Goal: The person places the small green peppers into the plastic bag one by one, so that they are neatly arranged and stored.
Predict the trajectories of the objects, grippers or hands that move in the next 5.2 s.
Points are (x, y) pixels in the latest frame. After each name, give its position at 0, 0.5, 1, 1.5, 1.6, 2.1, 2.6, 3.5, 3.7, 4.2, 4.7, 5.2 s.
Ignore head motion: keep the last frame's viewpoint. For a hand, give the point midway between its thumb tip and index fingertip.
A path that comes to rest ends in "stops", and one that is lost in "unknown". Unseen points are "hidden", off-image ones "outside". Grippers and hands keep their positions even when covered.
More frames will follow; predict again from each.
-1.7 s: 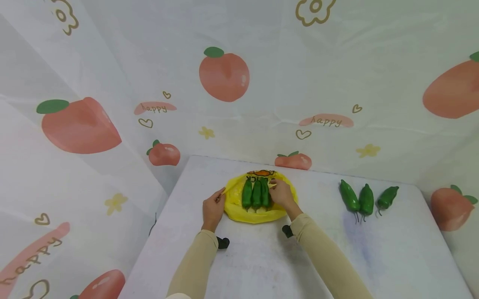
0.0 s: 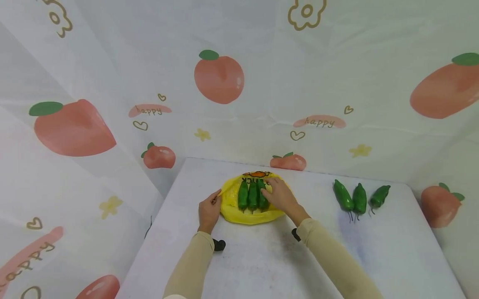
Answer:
right hand: (261, 186) (269, 183) (274, 183) (281, 181) unknown

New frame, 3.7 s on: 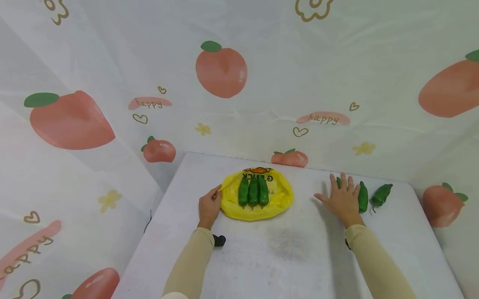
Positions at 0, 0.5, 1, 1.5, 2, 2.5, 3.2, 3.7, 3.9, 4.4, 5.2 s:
small green pepper: (341, 186) (341, 186) (340, 191) (337, 194) (332, 197) (329, 201) (319, 197) (314, 190) (311, 189) (303, 189) (287, 183)
right hand: (324, 185) (333, 187) (338, 188) (337, 192) (331, 194) (327, 196) (317, 190) (311, 182) (309, 181) (304, 179) (290, 174)

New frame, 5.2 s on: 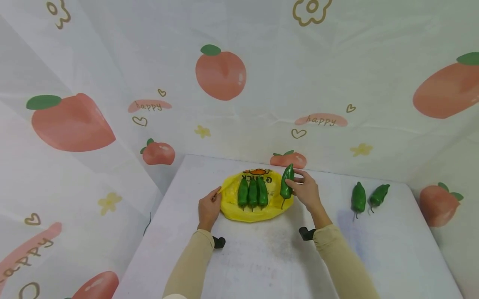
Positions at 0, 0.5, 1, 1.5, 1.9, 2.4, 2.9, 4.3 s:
small green pepper: (287, 183) (281, 181) (276, 184) (274, 188) (271, 189) stops
right hand: (289, 175) (283, 174) (276, 176) (273, 181) (270, 184) (267, 187) (266, 189) (272, 181)

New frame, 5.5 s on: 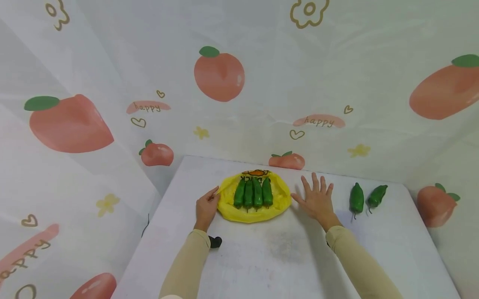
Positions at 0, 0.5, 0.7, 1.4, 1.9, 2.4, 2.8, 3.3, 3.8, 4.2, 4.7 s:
small green pepper: (356, 199) (356, 199) (356, 199) (356, 199) (356, 199) (356, 199) (352, 198) (348, 199) (342, 200) (340, 198) (330, 192)
right hand: (297, 187) (308, 189) (312, 190) (328, 191) (340, 192) (348, 195) (349, 198) (348, 201) (346, 199) (342, 194) (333, 187)

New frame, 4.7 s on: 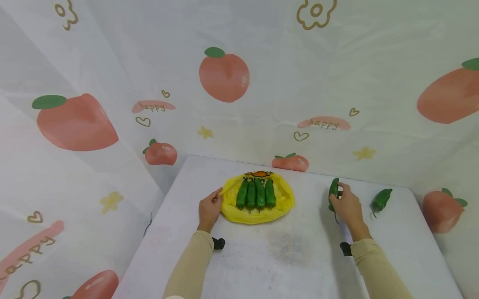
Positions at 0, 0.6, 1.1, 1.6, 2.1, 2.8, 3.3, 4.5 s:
small green pepper: (334, 195) (323, 190) (312, 189) (300, 189) (288, 188) (273, 192) (265, 192) (254, 192)
right hand: (337, 190) (325, 184) (315, 183) (302, 181) (289, 183) (274, 186) (265, 185) (254, 183)

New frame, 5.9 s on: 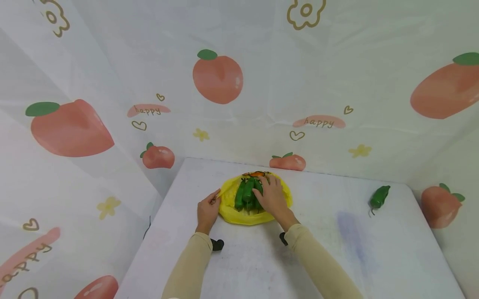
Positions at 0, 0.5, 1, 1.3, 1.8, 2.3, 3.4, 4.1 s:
right hand: (255, 184) (261, 185) (271, 184) (278, 185) (286, 187) unknown

